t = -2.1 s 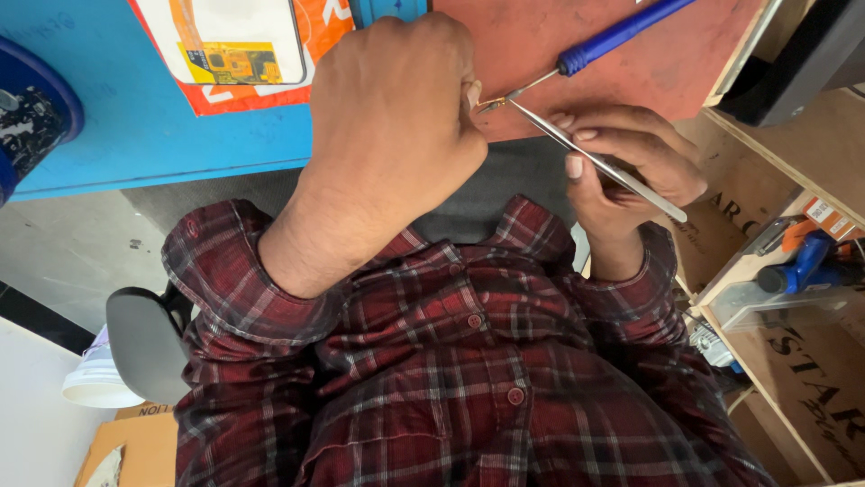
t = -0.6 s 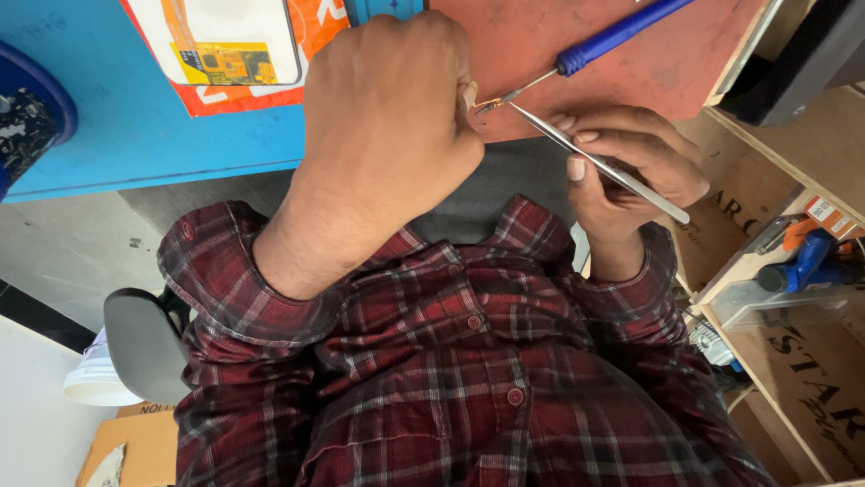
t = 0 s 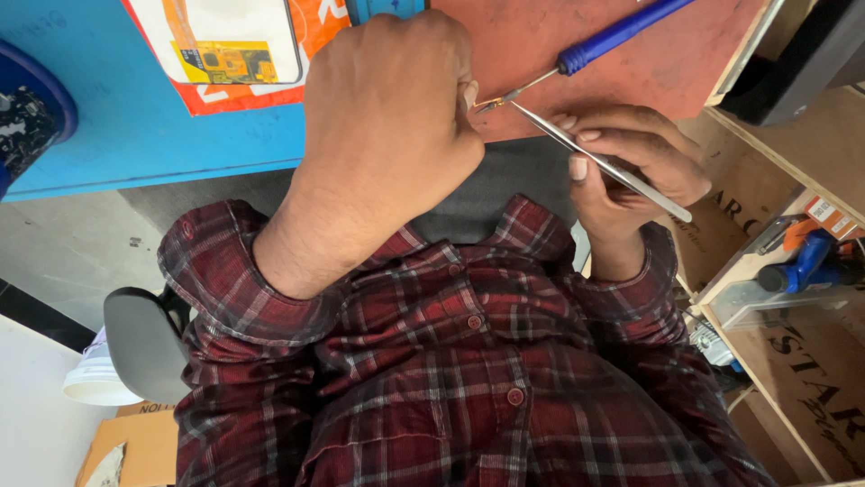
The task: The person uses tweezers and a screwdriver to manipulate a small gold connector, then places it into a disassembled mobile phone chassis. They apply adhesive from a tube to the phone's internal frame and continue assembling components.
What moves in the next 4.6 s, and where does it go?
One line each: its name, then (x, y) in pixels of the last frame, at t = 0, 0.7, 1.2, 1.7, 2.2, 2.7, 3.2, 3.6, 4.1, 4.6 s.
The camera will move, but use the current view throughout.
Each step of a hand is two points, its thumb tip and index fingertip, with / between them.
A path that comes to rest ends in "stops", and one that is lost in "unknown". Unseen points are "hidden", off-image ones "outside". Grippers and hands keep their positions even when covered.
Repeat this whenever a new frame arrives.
metal tweezers: (601, 162) (659, 135) (654, 152) (652, 154) (648, 155) (648, 157) (625, 209) (619, 215) (614, 215) (612, 214)
small gold flex connector: (489, 101) (523, 146) (561, 197) (573, 218) (575, 220) (588, 227) (599, 234) (604, 242) (600, 238) (600, 235)
left hand: (454, 94)/(449, 96) (474, 117)/(466, 121) (494, 184)/(497, 187) (488, 204)/(499, 211) (490, 210)/(501, 218) (501, 222)/(511, 227) (542, 233)/(522, 247) stops
right hand: (569, 152)/(583, 133) (657, 159)/(657, 111) (651, 168)/(634, 136) (645, 172)/(632, 139) (636, 169)/(632, 134) (620, 164)/(629, 137) (543, 247)/(599, 210) (542, 254)/(584, 212) stops

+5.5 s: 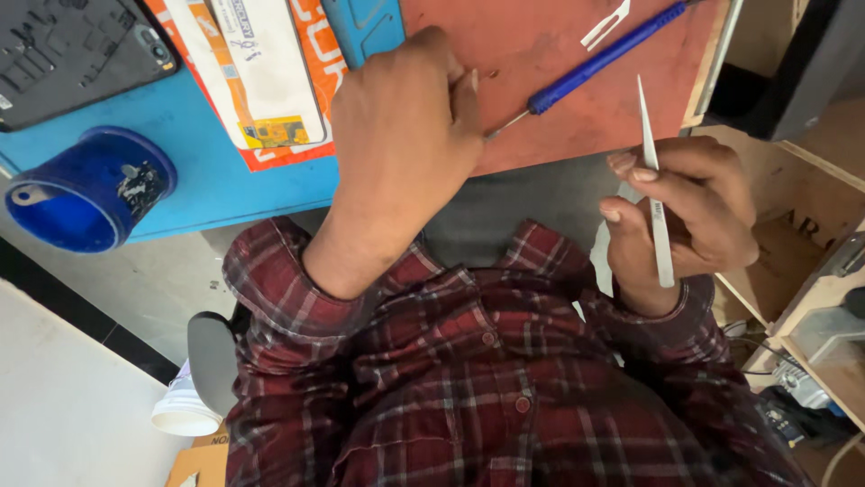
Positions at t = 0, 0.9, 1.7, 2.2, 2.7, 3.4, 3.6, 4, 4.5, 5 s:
metal tweezers: (654, 183) (567, 292) (411, 249) (441, 279) (358, 227) (491, 57) (510, 71) (462, 104) (413, 51) (424, 53)
blue-handled soldering iron: (576, 77) (576, 77) (576, 77) (588, 86) (725, 116) (685, 175) (717, 171) (710, 172) (596, 184) (581, 172)
left hand: (469, 70)/(446, 85) (490, 264)/(486, 233) (409, 250)/(431, 243) (439, 295)/(441, 282) (416, 206)/(399, 199) (489, 78)/(478, 55) (464, 112)/(454, 83) (432, 116)/(430, 94) (481, 65)/(473, 58) (483, 68)/(464, 65)
right hand: (597, 205)/(637, 169) (515, 292)/(519, 257) (608, 164)/(617, 161) (604, 58)/(634, 107) (751, 90)/(748, 101) (698, 191)/(707, 163) (733, 185)/(739, 159) (726, 185)/(724, 155) (578, 169)/(614, 160) (562, 164)/(599, 156)

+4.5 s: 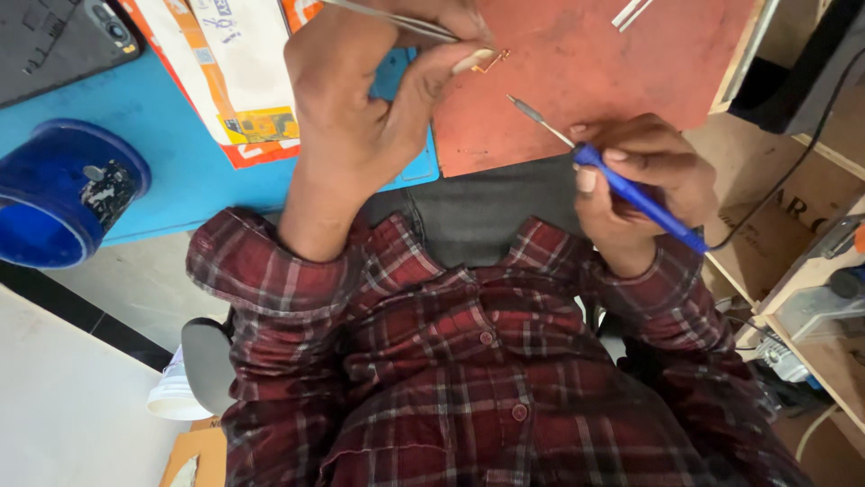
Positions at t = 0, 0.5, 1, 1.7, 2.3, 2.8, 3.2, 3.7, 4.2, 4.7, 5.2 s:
metal tweezers: (401, 20) (414, 23) (422, 30) (417, 62) (417, 64) (404, 47) (407, 54) (400, 54) (395, 44) stops
blue-handled soldering iron: (611, 177) (597, 166) (610, 162) (616, 161) (623, 154) (608, 149) stops
left hand: (481, 37)/(471, 29) (482, 41)/(460, 37) (491, 44)/(465, 42) (479, 54)/(447, 57) (486, 60)/(460, 58) (482, 38)/(462, 34) (486, 44)/(462, 40) (479, 41)/(455, 37) stops
right hand: (584, 156)/(625, 146) (567, 149)/(609, 141) (582, 143)/(623, 136) (591, 143)/(627, 135) (601, 138)/(637, 131) (584, 134)/(615, 126) stops

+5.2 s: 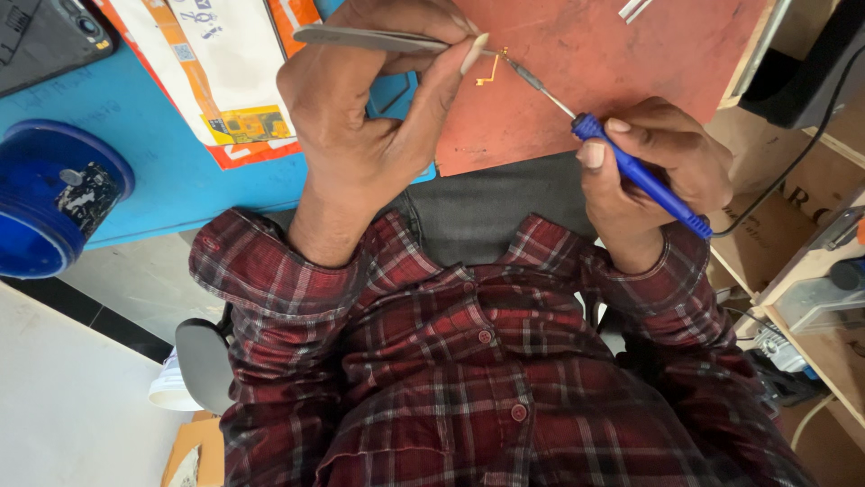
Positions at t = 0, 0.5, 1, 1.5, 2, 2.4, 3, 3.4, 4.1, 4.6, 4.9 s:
metal tweezers: (389, 42) (388, 42) (389, 43) (389, 42) (389, 42) (392, 44) (401, 51) (409, 53) (382, 141) (393, 139) (393, 135)
blue-handled soldering iron: (611, 149) (611, 148) (614, 148) (614, 149) (612, 150) (614, 151) (638, 147) (639, 149) (625, 147) stops
left hand: (476, 34)/(450, 35) (471, 36)/(446, 32) (472, 35)/(450, 35) (474, 35)/(448, 36) (474, 35)/(448, 36) (474, 34)/(448, 35) (481, 38)/(460, 42) (489, 47)/(469, 44) (457, 96)/(434, 96) (464, 95)/(438, 94) (463, 94)/(440, 87)
right hand: (586, 138)/(621, 123) (588, 136)/(621, 123) (592, 138)/(623, 121) (589, 141)/(621, 123) (589, 137)/(621, 121) (591, 141)/(623, 126) (625, 134)/(654, 122) (631, 139)/(652, 127) (607, 144)/(638, 124) stops

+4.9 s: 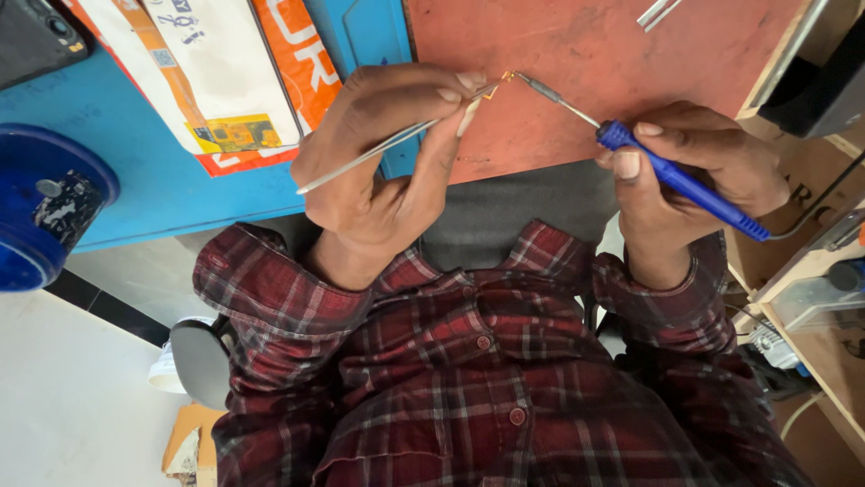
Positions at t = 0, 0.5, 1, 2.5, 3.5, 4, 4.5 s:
blue-handled soldering iron: (642, 156) (641, 157) (638, 156) (639, 158) (634, 164) (601, 189) (584, 186)
right hand: (620, 149)/(656, 125) (621, 149)/(657, 125) (612, 147)/(654, 129) (614, 148)/(653, 129) (618, 159)/(647, 142) (578, 186)/(597, 168) (561, 188)/(584, 170)

